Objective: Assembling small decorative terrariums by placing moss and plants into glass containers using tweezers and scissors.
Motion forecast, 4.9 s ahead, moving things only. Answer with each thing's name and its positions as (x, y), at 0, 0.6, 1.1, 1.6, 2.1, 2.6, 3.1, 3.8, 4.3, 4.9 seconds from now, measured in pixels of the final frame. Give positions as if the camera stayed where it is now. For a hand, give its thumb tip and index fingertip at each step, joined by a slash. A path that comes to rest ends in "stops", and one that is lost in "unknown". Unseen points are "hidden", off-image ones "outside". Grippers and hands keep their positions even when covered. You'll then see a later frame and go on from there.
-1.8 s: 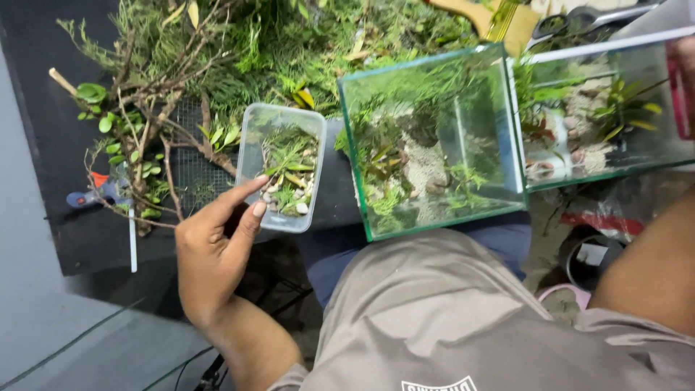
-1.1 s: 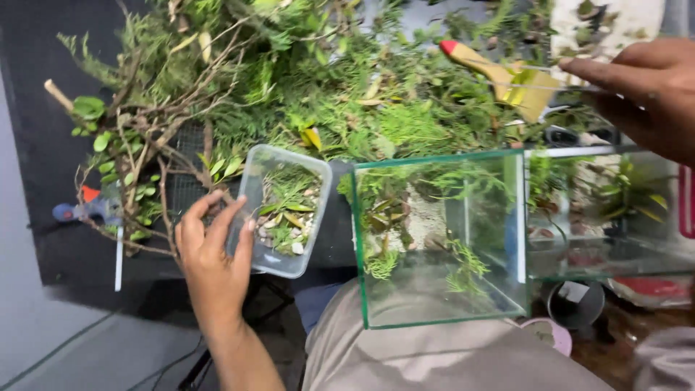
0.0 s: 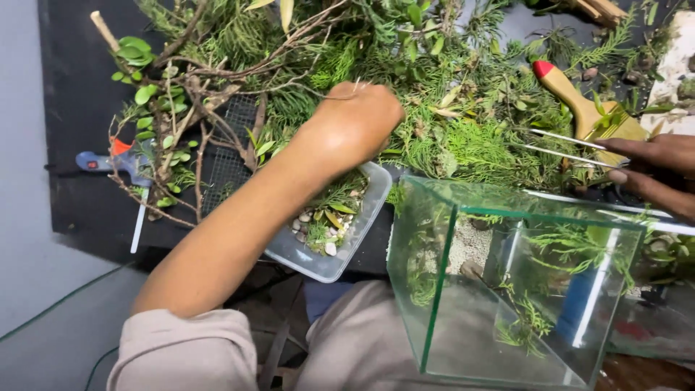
long metal tweezers: (586, 152) (578, 157) (577, 153) (574, 150) (567, 151) (572, 155) stops
small light-green leaf sprig: hidden hidden hidden hidden hidden hidden (503, 37) (450, 82) stops
left hand: (350, 116)/(357, 141) (406, 95)/(419, 109) (463, 80)/(465, 88) (475, 76)/(484, 73) (450, 64)/(446, 84) (446, 97)/(444, 71) (475, 57)/(477, 56) (491, 57)/(493, 36) (357, 135)/(370, 136) (383, 166)/(374, 159)
right hand: (618, 177)/(599, 139) (612, 184)/(590, 141) (611, 180)/(590, 137) (608, 176)/(590, 135) (606, 176)/(583, 135) (605, 178)/(584, 139) (609, 175)/(587, 136) stops

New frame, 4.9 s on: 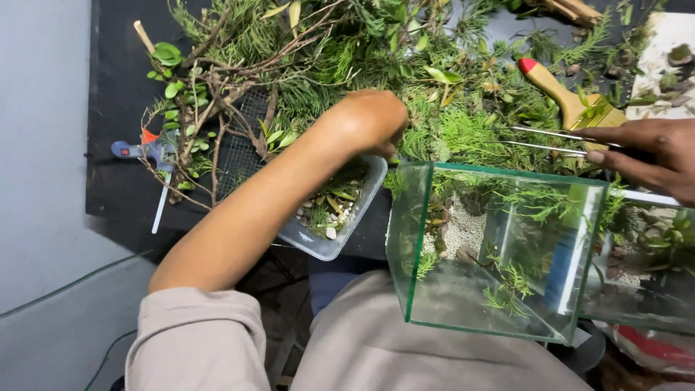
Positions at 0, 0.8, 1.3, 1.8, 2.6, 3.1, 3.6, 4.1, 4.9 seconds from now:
long metal tweezers: (568, 142) (571, 140) (570, 136) (653, 90) (668, 89) (685, 43) (669, 15) (607, 61) (592, 104)
small dark-leaved sprig: hidden (416, 111) (447, 63) (473, 35) (524, 64) (569, 69) hidden hidden hidden
left hand: (383, 154)/(375, 148) (402, 122)/(402, 124) (450, 44)/(451, 47) (475, 26)/(489, 27) (572, 14)/(591, 25) outside/(658, 6) outside outside (379, 25)/(371, 12)
right hand: (594, 158)/(575, 128) (598, 155)/(577, 127) (596, 152)/(577, 125) (651, 109)/(651, 61) outside (624, 95)/(641, 57) (659, 67)/(676, 25) (621, 99)/(628, 57) (597, 123)/(587, 86)

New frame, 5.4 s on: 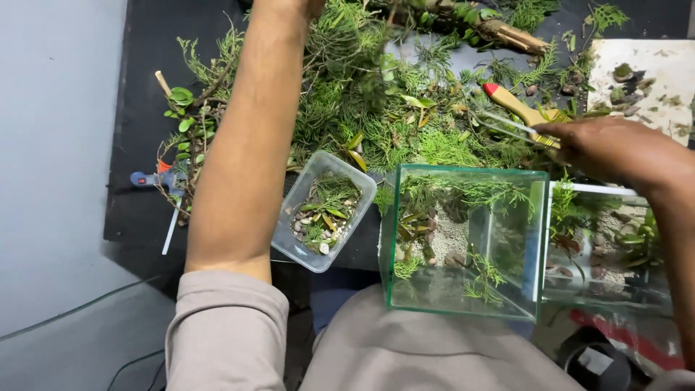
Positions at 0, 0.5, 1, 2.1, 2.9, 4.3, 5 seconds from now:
long metal tweezers: (527, 130) (518, 146) stops
black-handled scissors: (602, 149) (602, 149) (602, 149) (602, 149) (620, 120) (624, 94) (679, 80)
branch with long green and yellow leaves: (364, 33) (506, 21) (639, 48) (578, 44) (579, 29) outside outside
left hand: (414, 18)/(400, 17) outside/(471, 0) (636, 66)/(635, 49) (554, 50)/(555, 44) (544, 57)/(557, 43) (522, 13)/(530, 17) outside
right hand: (564, 154)/(536, 127) (576, 110)/(602, 22) (626, 78)/(631, 68) (617, 146)/(597, 115) (647, 104)/(635, 94) (616, 105)/(654, 78) (611, 84)/(678, 56)

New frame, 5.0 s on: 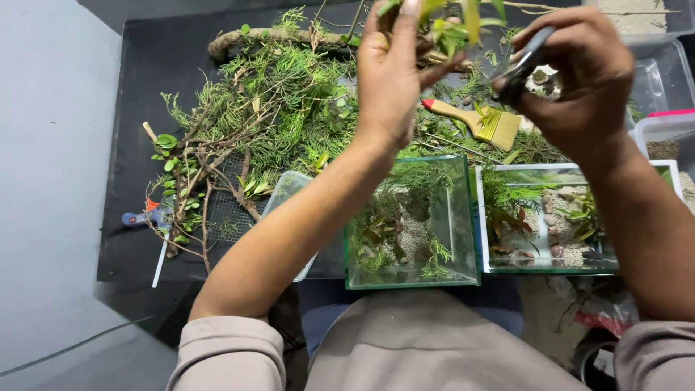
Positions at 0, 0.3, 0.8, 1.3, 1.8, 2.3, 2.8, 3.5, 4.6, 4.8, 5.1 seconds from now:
black-handled scissors: (521, 67) (546, 54) (512, 56) (516, 61) (494, 80) (475, 92) (477, 89) (478, 89) (481, 88) (513, 69) (498, 74)
branch with long green and yellow leaves: (447, 20) (423, 19) (409, 29) (425, 27) (446, 35) (446, 40) (447, 45) (447, 47) (432, 68) (378, 84) (363, 134)
left hand: (406, 11)/(417, 10) (390, 11)/(396, 3) (396, 33)/(406, 34) (408, 53)/(416, 33) (406, 79)/(417, 50) (414, 77)/(422, 50) (424, 75)/(423, 53) (423, 75)/(420, 56) (406, 71)/(409, 57) (357, 95)/(367, 100) (371, 128)/(369, 103)
right hand: (494, 81)/(529, 53) (519, 78)/(549, 48) (494, 87)/(532, 64) (494, 89)/(531, 70) (500, 109)/(523, 90) (480, 116)/(507, 107) (477, 116)/(507, 110) (482, 112)/(509, 104) (492, 108)/(507, 102) (495, 91)/(518, 77) (497, 99)/(515, 84)

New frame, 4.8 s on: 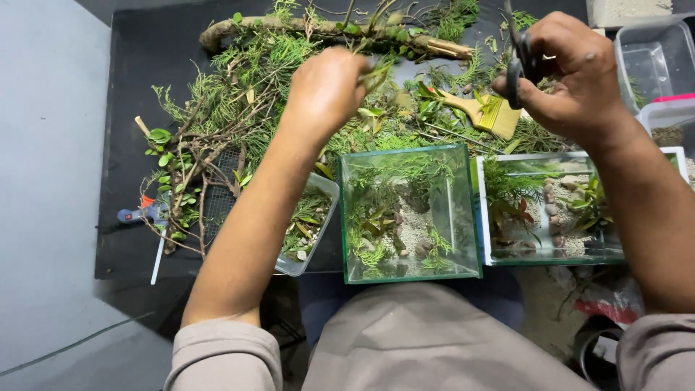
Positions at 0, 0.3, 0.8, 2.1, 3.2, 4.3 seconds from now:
black-handled scissors: (516, 54) (499, 64) (487, 74) (538, 43) (553, 35) (567, 30)
branch with long green and yellow leaves: (375, 74) (360, 126) (360, 126) (360, 126) hidden hidden
broad-leaved green cutting: hidden hidden (414, 92) (495, 62) (510, 46) (509, 41)
left hand: (353, 86)/(364, 90) (368, 120)/(366, 94) (397, 97)/(406, 94) (481, 36)/(491, 39) (503, 24)/(503, 25) (513, 82)/(514, 74)
right hand: (495, 79)/(519, 64) (497, 87)/(516, 71) (495, 98)/(508, 76) (502, 84)/(509, 43) (507, 61)/(553, 15) (512, 54)/(585, 12)

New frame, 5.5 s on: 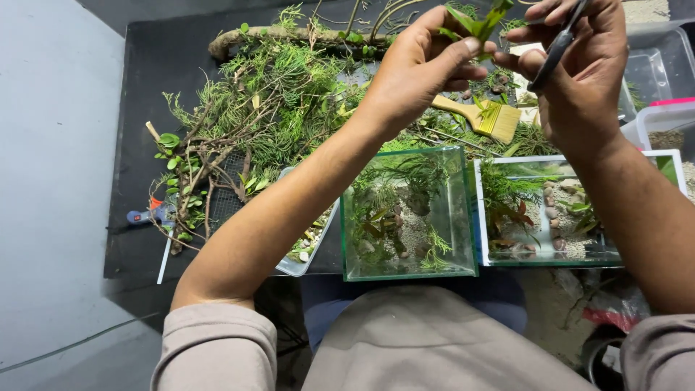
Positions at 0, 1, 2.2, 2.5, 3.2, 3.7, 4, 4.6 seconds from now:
black-handled scissors: (565, 35) (538, 24) (506, 52) (502, 56) (509, 50) (500, 56) (499, 53) (529, 38)
broad-leaved green cutting: (478, 26) (451, 15) (435, 13) (436, 14) (412, 10) (440, 18) (429, 17) (419, 11)
left hand: (478, 41)/(476, 37) (442, 27)/(440, 27) (426, 18)/(427, 5) (424, 19)/(428, 4) (415, 12)/(408, 0) (425, 25)/(427, 1) (416, 22)/(419, 3) (424, 13)/outside
right hand: (522, 54)/(560, 21) (530, 42)/(568, 21) (501, 79)/(521, 84) (507, 81)/(527, 88) (498, 87)/(519, 81) (497, 87)/(521, 90) (508, 81)/(520, 79) (517, 64)/(531, 46)

